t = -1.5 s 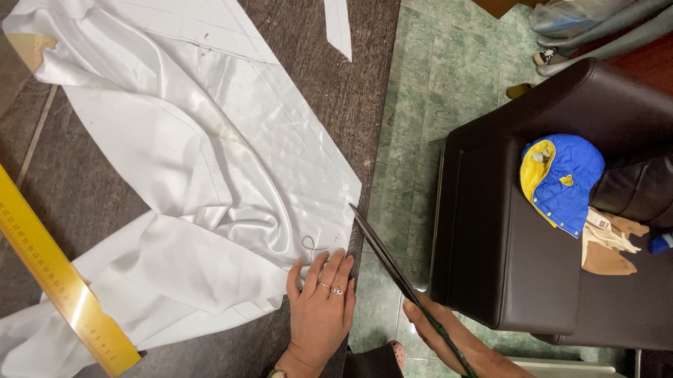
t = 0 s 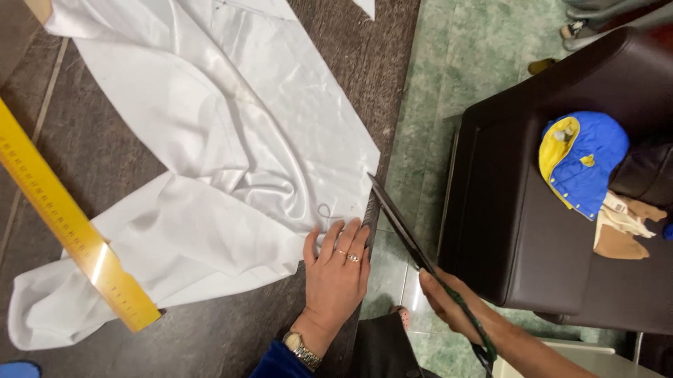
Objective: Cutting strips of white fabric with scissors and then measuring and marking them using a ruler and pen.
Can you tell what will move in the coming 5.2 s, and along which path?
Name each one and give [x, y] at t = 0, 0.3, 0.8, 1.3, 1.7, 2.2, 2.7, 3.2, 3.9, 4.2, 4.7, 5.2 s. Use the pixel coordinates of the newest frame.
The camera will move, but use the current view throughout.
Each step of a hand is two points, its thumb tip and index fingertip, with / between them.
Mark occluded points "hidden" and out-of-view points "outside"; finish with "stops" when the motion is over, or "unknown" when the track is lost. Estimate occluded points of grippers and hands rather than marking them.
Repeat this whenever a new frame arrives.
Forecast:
large scissors with green handles: [431, 270] [430, 271] [428, 270] [428, 269] [426, 261] [420, 257] [417, 249] [411, 244] [407, 232] [402, 224] [399, 224] [396, 209]
right hand: [417, 268]/[420, 292] [418, 275]/[417, 297] [419, 275]/[401, 271] [418, 274]/[406, 285] [413, 263]/[415, 287] [405, 257]/[415, 283] [405, 250]/[404, 277] [396, 241]/[416, 272] [393, 233]/[393, 257] [387, 224]/[374, 222] [387, 226]/[378, 233] [382, 208]/[408, 241]

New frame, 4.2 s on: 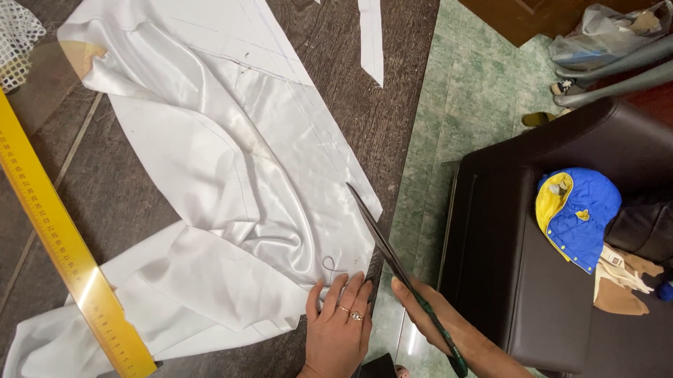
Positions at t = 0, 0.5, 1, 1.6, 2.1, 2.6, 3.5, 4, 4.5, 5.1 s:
large scissors with green handles: [406, 278] [403, 277] [401, 263] [394, 254] [388, 242] [384, 238] [375, 221] [370, 206] [364, 200] [355, 188]
right hand: [392, 278]/[378, 272] [392, 280]/[382, 284] [387, 262]/[412, 297] [381, 257]/[373, 280] [376, 240]/[396, 274] [370, 236]/[394, 268] [359, 220]/[378, 249] [353, 206]/[387, 237] [349, 196]/[379, 227] [339, 185]/[367, 215]

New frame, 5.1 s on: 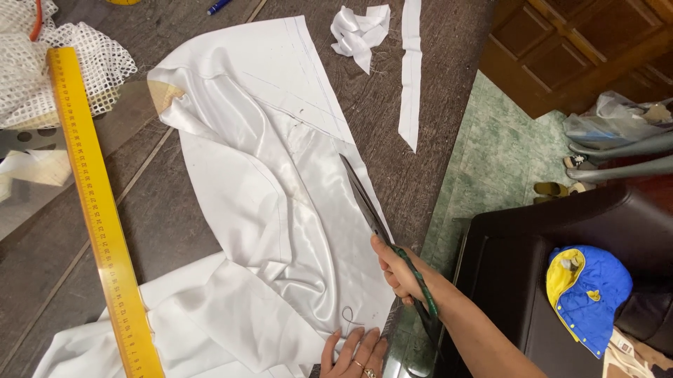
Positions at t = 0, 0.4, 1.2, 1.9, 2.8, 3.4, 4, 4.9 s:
large scissors with green handles: [385, 237] [384, 235] [377, 222] [370, 209] [368, 200] stops
left hand: [385, 348]/[385, 344] [384, 346]/[385, 342] [387, 346]/[384, 345] [386, 340]/[382, 347] [388, 344]/[385, 349] [387, 345]/[387, 348] [346, 318]/[351, 294] [289, 120]/[287, 107]
right hand: [370, 233]/[393, 265] [369, 233]/[393, 265] [363, 217]/[388, 249] [355, 204]/[377, 236] [352, 196]/[376, 228] [357, 197]/[383, 226] stops

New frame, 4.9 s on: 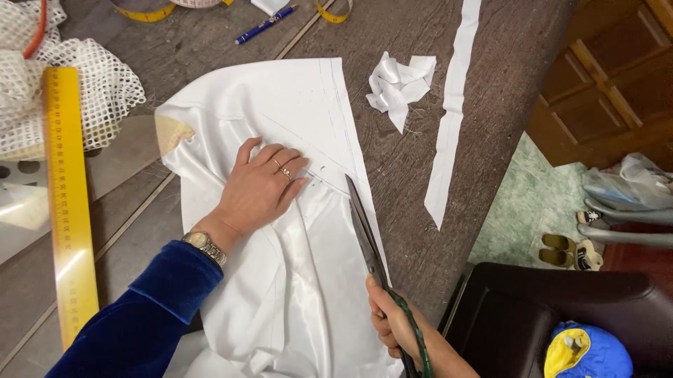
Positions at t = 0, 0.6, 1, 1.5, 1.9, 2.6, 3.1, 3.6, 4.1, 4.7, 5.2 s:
large scissors with green handles: [380, 275] [377, 272] [377, 271] [372, 260] [371, 259] [367, 245] [366, 239] [362, 231] [359, 215] [359, 212] [354, 198]
right hand: [366, 272]/[384, 310] [364, 266]/[385, 304] [364, 268]/[388, 306] [359, 253]/[381, 289] [357, 254]/[383, 291] [351, 240]/[378, 274] [352, 233]/[371, 270] [348, 226]/[374, 261] [343, 208]/[364, 245] [345, 208]/[370, 241] [338, 192]/[363, 227]

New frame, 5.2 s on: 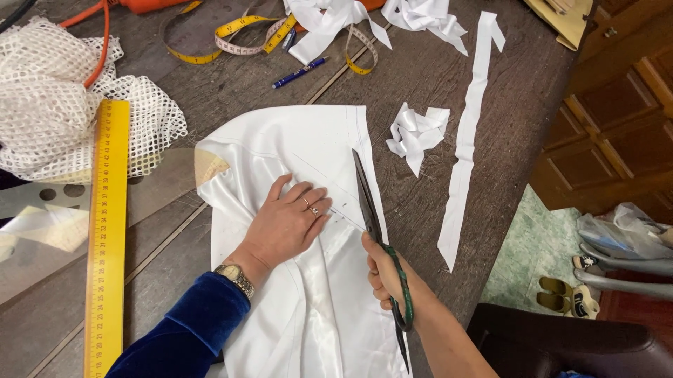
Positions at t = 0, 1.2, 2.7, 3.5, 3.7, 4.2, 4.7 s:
large scissors with green handles: [376, 236] [373, 221] [366, 196] [363, 189] [364, 188] [363, 180] [362, 179]
right hand: [361, 230]/[384, 265] [361, 212]/[368, 248] [353, 188]/[358, 223] [353, 181]/[359, 214] [352, 183]/[361, 215] [353, 172]/[359, 206] [352, 175]/[361, 206]

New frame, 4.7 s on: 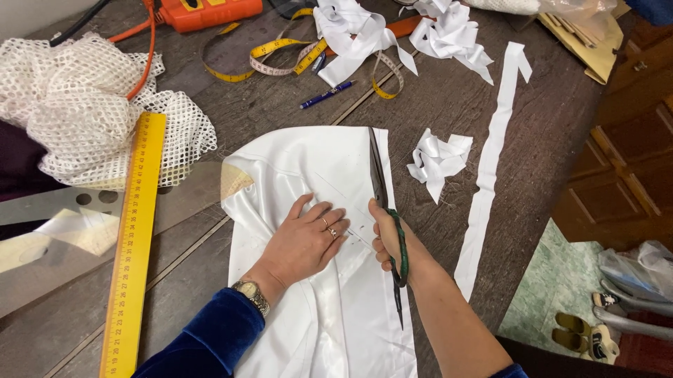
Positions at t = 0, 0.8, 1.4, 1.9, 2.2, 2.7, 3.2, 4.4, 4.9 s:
large scissors with green handles: [383, 205] [486, 169] [417, 113] [403, 98] [398, 98] [390, 107] stops
large white satin fabric piece: [312, 286] [312, 286] [312, 286] [312, 286] [312, 286] [299, 310] [140, 133] [271, 89] [271, 89]
long yellow ruler: [133, 265] [133, 265] [133, 265] [133, 265] [139, 296] [80, 337] [80, 354] [78, 213] [78, 213]
white fabric strip: [404, 305] [404, 305] [404, 305] [404, 305] [404, 305] [404, 305] [404, 305] [418, 277] [414, 245]
left hand: [345, 238]/[344, 226] [353, 235]/[352, 222] [329, 284]/[312, 267] outside outside outside outside [413, 297]/[390, 292] [407, 257]/[374, 257]
right hand: [371, 198]/[378, 229] [501, 175]/[511, 191] [468, 123]/[462, 101] [447, 107]/[430, 88] [431, 100]/[423, 92] [314, 304]/[312, 304] outside [491, 94]/[483, 96] [502, 75]/[497, 78]

